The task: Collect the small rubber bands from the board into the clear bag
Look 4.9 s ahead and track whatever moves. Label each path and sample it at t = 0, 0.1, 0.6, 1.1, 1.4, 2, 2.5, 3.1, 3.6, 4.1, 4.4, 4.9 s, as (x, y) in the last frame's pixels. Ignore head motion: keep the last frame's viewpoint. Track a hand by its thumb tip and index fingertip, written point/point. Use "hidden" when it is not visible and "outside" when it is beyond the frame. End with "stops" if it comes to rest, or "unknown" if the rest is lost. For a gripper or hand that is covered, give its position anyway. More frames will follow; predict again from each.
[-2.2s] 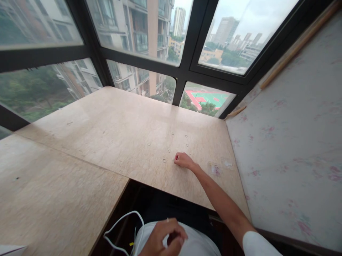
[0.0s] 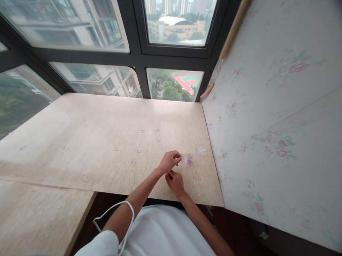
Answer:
small rubber band: (139, 151) (139, 151) (139, 151) (139, 151) (139, 151) (138, 152) (143, 151) (158, 152) (189, 156) (184, 159) hidden hidden
left hand: (181, 159)/(181, 159) (182, 158)/(183, 159) (181, 158)/(183, 157) (158, 163)/(158, 165) (147, 170)/(146, 172) (143, 171)/(143, 174) (143, 171)/(143, 175) (143, 173)/(143, 176) (144, 173)/(144, 176) (145, 173)/(144, 176) (128, 166)/(131, 167) (129, 164)/(131, 164)
right hand: (167, 173)/(165, 176) (168, 173)/(165, 176) (167, 173)/(165, 176) (166, 173)/(162, 172) (161, 169)/(160, 169) (137, 151)/(136, 150) (141, 153)/(141, 153) (155, 151)/(158, 150) (186, 158)/(187, 158) (183, 161)/(182, 160) (173, 176)/(172, 173) (171, 177)/(171, 174)

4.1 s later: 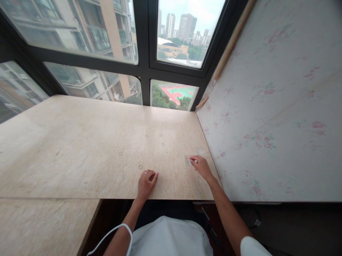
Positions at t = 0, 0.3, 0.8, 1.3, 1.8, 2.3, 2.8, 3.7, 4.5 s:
small rubber band: (141, 167) (140, 167) (140, 166) (142, 168) (159, 157) (187, 158) hidden hidden hidden
left hand: (158, 174)/(156, 177) (142, 167)/(143, 169) (139, 167)/(140, 167) (140, 167)/(139, 169) (161, 154)/(160, 156) (188, 160)/(188, 159) (183, 160)/(184, 159) (152, 169)/(154, 168) (151, 170)/(153, 169)
right hand: (191, 160)/(189, 160) (183, 175)/(181, 173) (181, 176)/(179, 174) (183, 172)/(181, 171) (185, 170)/(182, 170) (185, 170)/(183, 170) (186, 171)/(182, 170) (165, 151)/(164, 147) (164, 146)/(164, 144)

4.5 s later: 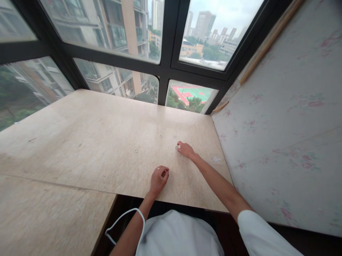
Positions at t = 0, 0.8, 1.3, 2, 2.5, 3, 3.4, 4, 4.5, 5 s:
small rubber band: (177, 147) (180, 153) (205, 160) (207, 166) hidden hidden hidden hidden hidden hidden
small rubber band: (136, 151) (136, 151) (136, 151) (136, 151) (136, 151) (136, 151) (136, 152) (157, 155) (201, 166) (205, 165)
left hand: (167, 171)/(168, 171) (166, 172)/(168, 171) (168, 171)/(169, 171) (169, 171)/(169, 171) (167, 171)/(167, 171) (132, 156)/(132, 154) (137, 153)/(137, 153) (157, 153)/(155, 155) (204, 166)/(200, 165) (207, 166)/(207, 166)
right hand: (179, 148)/(178, 146) (182, 152)/(181, 152) (204, 161)/(205, 161) (208, 168)/(207, 168) (195, 174)/(194, 175) (192, 174)/(191, 173) (193, 175)/(192, 173) (193, 176)/(190, 175) (194, 178)/(191, 176) (194, 179)/(192, 180)

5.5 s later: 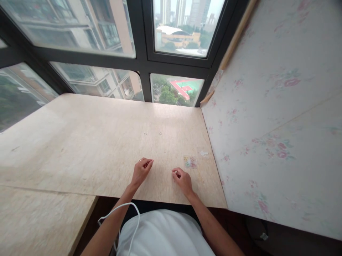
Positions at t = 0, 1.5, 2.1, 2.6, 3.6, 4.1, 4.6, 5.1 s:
small rubber band: (160, 134) (167, 144) (190, 154) (190, 162) hidden hidden hidden hidden
small rubber band: (145, 134) (145, 134) (145, 134) (145, 134) (145, 133) (146, 136) (162, 139) (174, 147)
left hand: (153, 161)/(154, 163) (139, 164)/(142, 165) (141, 167)/(143, 167) (143, 167)/(144, 167) (145, 136)/(145, 133) (146, 135)/(146, 136) (160, 138)/(160, 137) (173, 145)/(172, 144)
right hand: (174, 173)/(172, 172) (166, 144)/(166, 145) (188, 153)/(190, 154) (188, 162)/(189, 163) (175, 173)/(174, 174) (177, 171)/(175, 173) stops

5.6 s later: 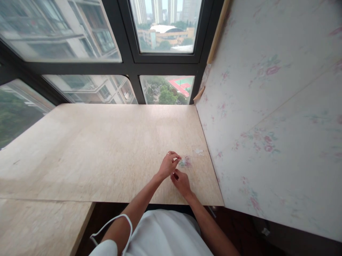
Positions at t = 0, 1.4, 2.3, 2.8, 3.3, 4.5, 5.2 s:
clear plastic lid: (198, 151) (197, 150) (175, 159) (175, 169) (173, 161) (185, 162) (185, 161)
left hand: (179, 159)/(181, 160) (144, 163)/(147, 162) (160, 165)/(160, 149) (166, 173)/(174, 159) (167, 173)/(164, 156) (181, 169)/(180, 152) (182, 168)/(180, 153)
right hand: (172, 174)/(171, 175) (194, 153)/(200, 149) (184, 155)/(169, 155) (180, 166)/(167, 171) (181, 171)/(184, 155) (189, 168)/(188, 154) (190, 167)/(188, 154)

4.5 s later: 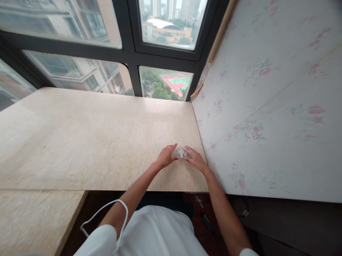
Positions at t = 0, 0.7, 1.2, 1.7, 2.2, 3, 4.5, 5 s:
clear plastic box of colorful bands: (181, 155) (181, 154) (181, 153) (180, 153) (180, 153) (192, 155) (190, 160) (190, 160)
clear plastic lid: (181, 153) (181, 152) (181, 151) (180, 151) (180, 151) (192, 154) (190, 159) (190, 159)
left hand: (178, 159)/(177, 144) (178, 159)/(176, 145) (177, 158)/(176, 145) (176, 158)/(176, 146) (177, 158)/(177, 147) (190, 161)/(188, 150) (121, 166)/(123, 165) (121, 166)/(124, 165)
right hand: (184, 158)/(184, 145) (185, 158)/(184, 145) (185, 158)/(184, 145) (185, 158)/(183, 145) (185, 158)/(181, 149) (197, 160)/(193, 150) (148, 161)/(147, 161) (148, 160)/(147, 161)

